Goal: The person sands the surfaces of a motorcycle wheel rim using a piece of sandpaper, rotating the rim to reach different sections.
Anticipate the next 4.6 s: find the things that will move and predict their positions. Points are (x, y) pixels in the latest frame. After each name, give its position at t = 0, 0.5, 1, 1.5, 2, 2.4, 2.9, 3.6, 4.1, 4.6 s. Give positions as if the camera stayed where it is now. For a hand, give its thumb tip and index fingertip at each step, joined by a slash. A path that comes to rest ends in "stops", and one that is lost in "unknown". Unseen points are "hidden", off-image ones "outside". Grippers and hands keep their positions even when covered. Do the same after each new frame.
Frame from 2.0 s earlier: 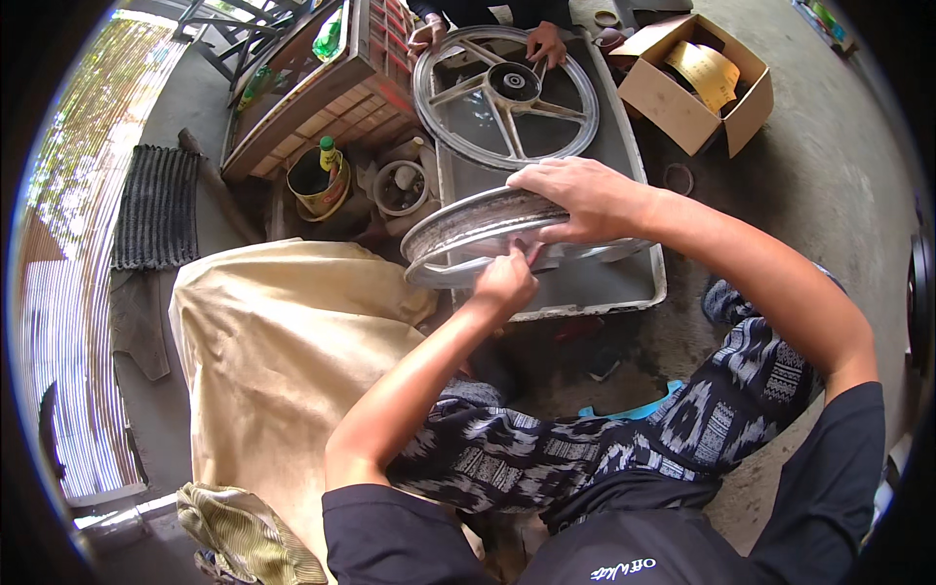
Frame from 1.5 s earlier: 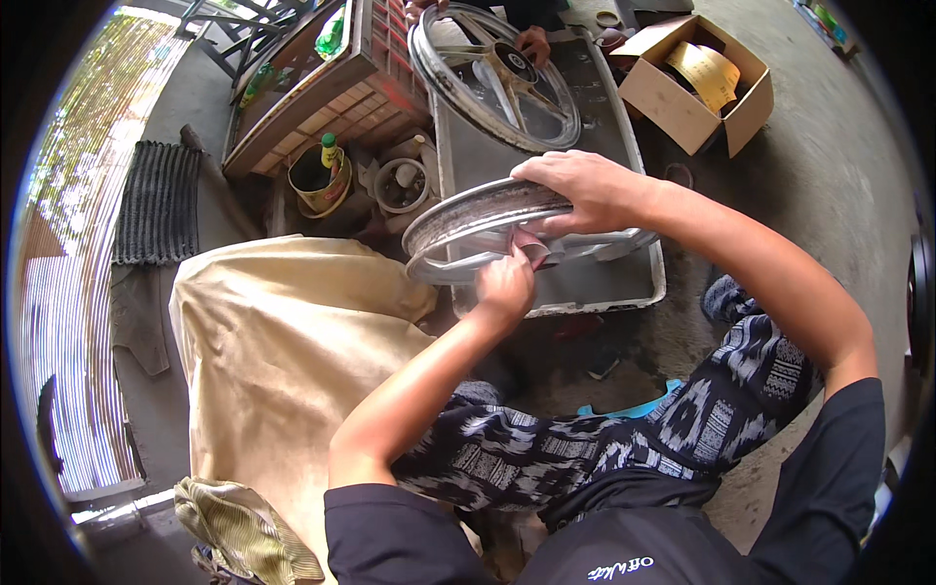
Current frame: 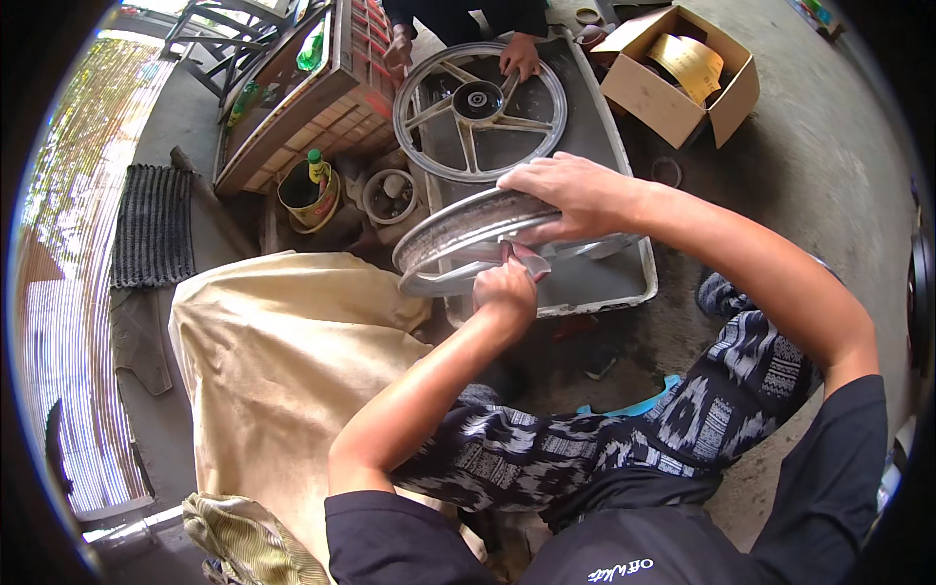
small reddish piece of sandpaper: (528, 260) (524, 254) (527, 267) (525, 262) (524, 260) (539, 281) (520, 248) (513, 264) (512, 254) (495, 259)
left hand: (533, 275)/(510, 277) (526, 267)/(500, 247) (526, 282)/(504, 277) (521, 272)/(506, 273) (522, 277)/(505, 273) (542, 300)/(522, 294) (523, 258)/(497, 251) (505, 276)/(485, 264) (499, 273)/(483, 250) (493, 268)/(469, 245)
right hand: (533, 233)/(501, 181) (530, 226)/(505, 171) (527, 239)/(492, 190) (527, 237)/(495, 188) (532, 239)/(497, 189) (530, 234)/(499, 183) (528, 231)/(498, 180) (524, 236)/(494, 186) (524, 238)/(499, 185) (555, 243)/(526, 181)

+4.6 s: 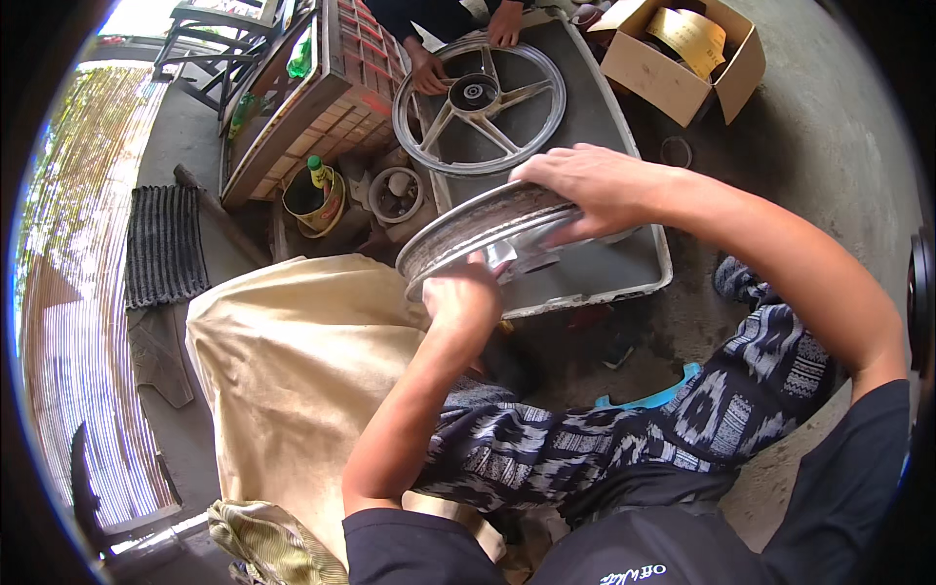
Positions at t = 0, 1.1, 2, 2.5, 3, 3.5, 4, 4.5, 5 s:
silver motorcycle wheel rim: (512, 240) (538, 229) (515, 239) (507, 237) (502, 244) (519, 234) (512, 234) (502, 244) (508, 247)
small reddish piece of sandpaper: (497, 256) (477, 251) (493, 266) (507, 259) (512, 254) (516, 249) (532, 257) (525, 256) (534, 268)
left hand: (495, 266)/(470, 243) (482, 268)/(463, 257) (507, 272)/(516, 267) (529, 270)/(519, 260) (540, 281)/(522, 262) (530, 274)/(519, 254) (547, 271)/(527, 252) (540, 257)/(527, 251) (549, 272)/(538, 277)
right hand: (554, 239)/(519, 176) (584, 216)/(566, 165) (519, 243)/(499, 195) (526, 233)/(516, 187) (498, 263)/(498, 217) (533, 237)/(515, 189) (493, 248)/(517, 181) (488, 254)/(504, 184) (500, 258)/(509, 188)

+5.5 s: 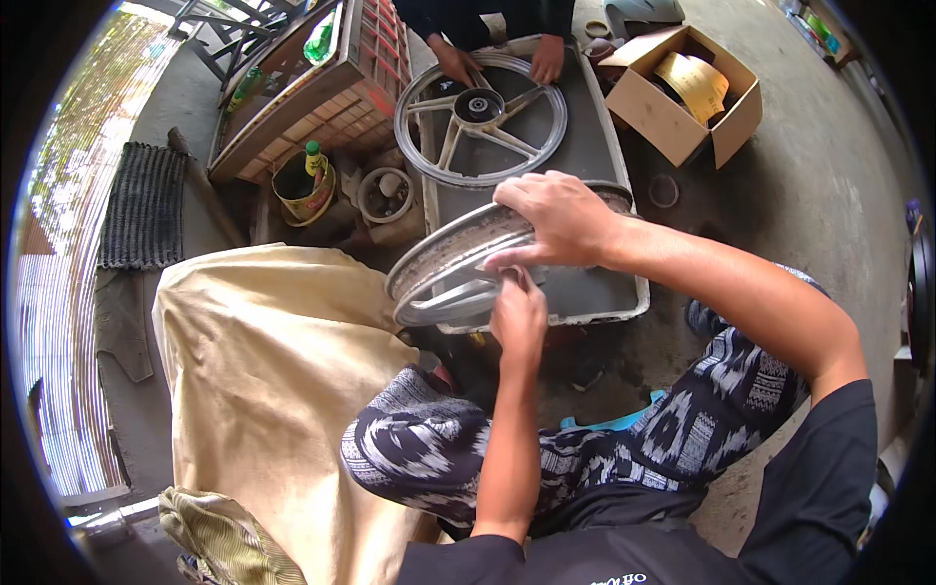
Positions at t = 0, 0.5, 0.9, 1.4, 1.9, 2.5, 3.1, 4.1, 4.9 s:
silver motorcycle wheel rim: (506, 254) (512, 259) (511, 259) (510, 258) (507, 253) (511, 250) (512, 243) (485, 265) (488, 246)
small reddish piece of sandpaper: (512, 273) (523, 285) (519, 273) (523, 273) (516, 263) (544, 290) (495, 271) (506, 274) (510, 263)
left hand: (522, 268)/(512, 270) (533, 279)/(525, 288) (530, 271)/(518, 271) (531, 266)/(522, 267) (526, 254)/(516, 258) (555, 296)/(550, 301) (511, 271)/(505, 268) (532, 281)/(511, 278) (526, 270)/(499, 260)
right hand: (492, 267)/(508, 204) (494, 273)/(517, 213) (494, 273)/(518, 211) (491, 269)/(521, 212) (489, 263)/(517, 204) (496, 243)/(524, 187) (500, 220)/(526, 175) (487, 268)/(510, 226) (491, 233)/(499, 152)

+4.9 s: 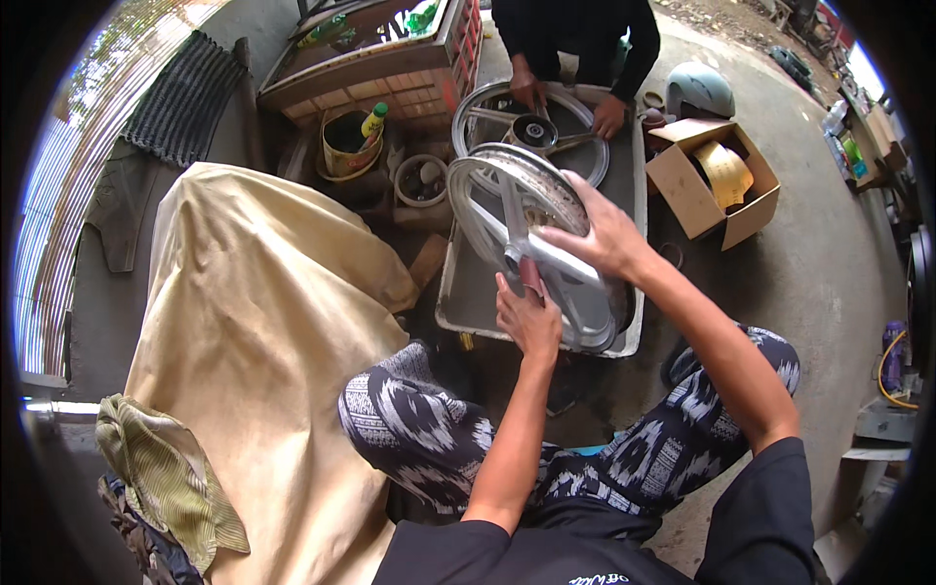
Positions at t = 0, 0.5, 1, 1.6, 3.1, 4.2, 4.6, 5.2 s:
silver motorcycle wheel rim: (537, 249) (537, 249) (548, 251) (552, 257) (551, 253) (558, 251) stops
small reddish piece of sandpaper: (531, 275) (523, 288) (561, 315) (591, 323) (590, 292) (575, 277) (560, 270) (577, 280)
left hand: (544, 286)/(521, 270) (536, 286)/(522, 274) (560, 303)/(575, 324) (591, 309)/(608, 326) (582, 308)/(582, 298) (585, 290)/(574, 295) (574, 284)/(566, 283) (585, 294)/(574, 303)
right hand: (548, 237)/(570, 172) (583, 280)/(608, 218) (599, 336)/(637, 288) (623, 293)/(629, 216) (578, 271)/(563, 203) (583, 271)/(571, 203) (586, 272)/(576, 206) (602, 278)/(592, 214)

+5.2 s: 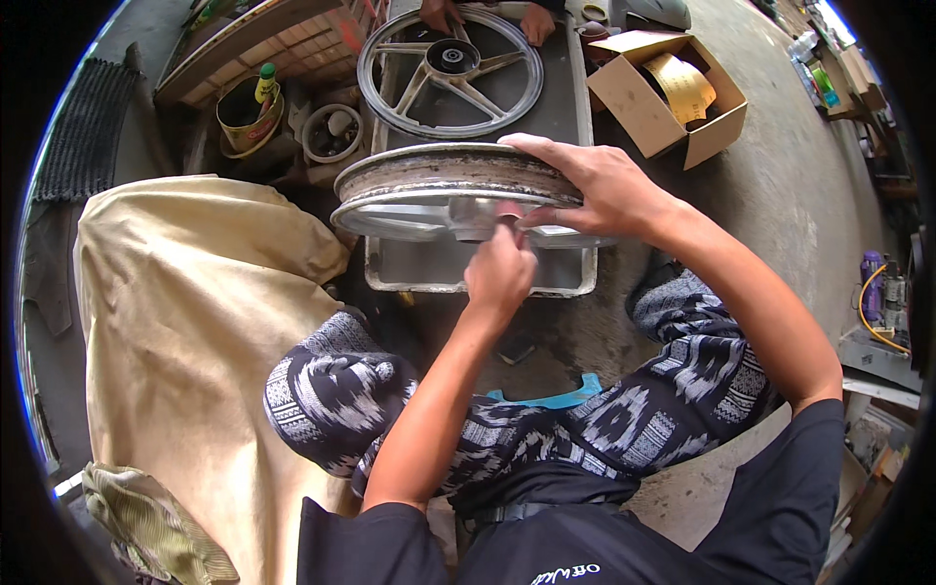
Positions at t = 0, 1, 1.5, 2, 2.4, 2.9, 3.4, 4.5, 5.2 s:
silver motorcycle wheel rim: (471, 196) (467, 196) (463, 197) (467, 195) (470, 195) (477, 197) (484, 195) (483, 178) (479, 191)
small reddish piece of sandpaper: (509, 218) (520, 228) (533, 237) (527, 235) (494, 227) (516, 235) (508, 238) (430, 214) (486, 223)
left hand: (520, 234)/(511, 244) (538, 226)/(536, 236) (539, 226)/(541, 237) (526, 238)/(522, 231) (501, 248)/(491, 230) (506, 255)/(498, 231) (506, 267)/(494, 254) (452, 215)/(431, 204) (508, 218)/(501, 210)
right hand: (531, 219)/(507, 139) (498, 211)/(479, 134) (504, 215)/(484, 137) (513, 211)/(493, 137) (507, 212)/(491, 135) (508, 213)/(493, 137) (509, 214)/(496, 135) (485, 181)/(487, 110) (477, 201)/(479, 126)

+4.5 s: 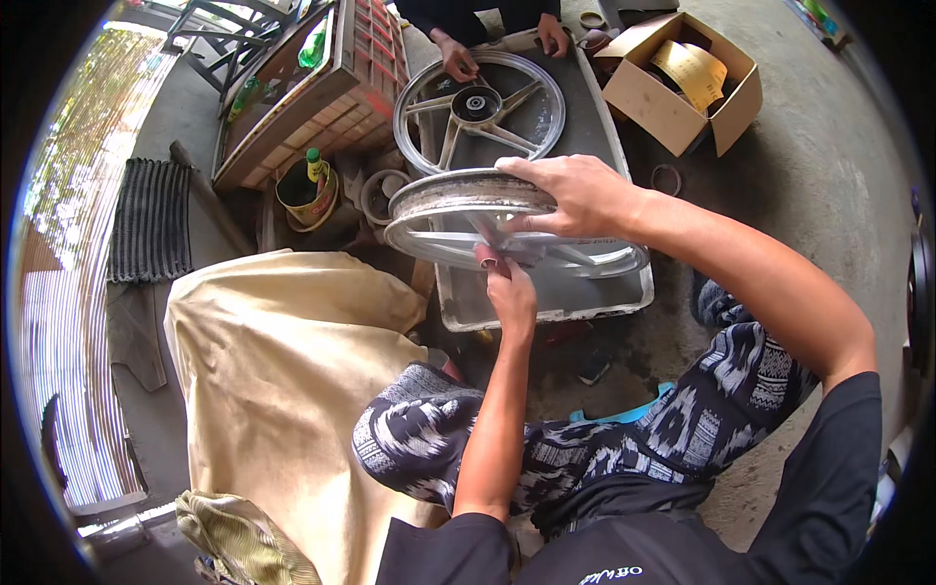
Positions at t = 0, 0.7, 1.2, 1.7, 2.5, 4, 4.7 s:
silver motorcycle wheel rim: (515, 227) (514, 238) (511, 236) (528, 237) stops
small reddish piece of sandpaper: (488, 259) (538, 259) (509, 247) (536, 253) (587, 282) (517, 260) (559, 275)
left hand: (508, 257)/(489, 249) (555, 252)/(549, 245) (532, 245)/(516, 239) (561, 251)/(550, 257) (589, 286)/(584, 264) (543, 275)/(538, 257) (560, 297)/(566, 271)
right hand: (515, 230)/(506, 165) (513, 248)/(502, 181) (519, 250)/(502, 182) (601, 258)/(565, 195) (593, 259)/(556, 197) stops

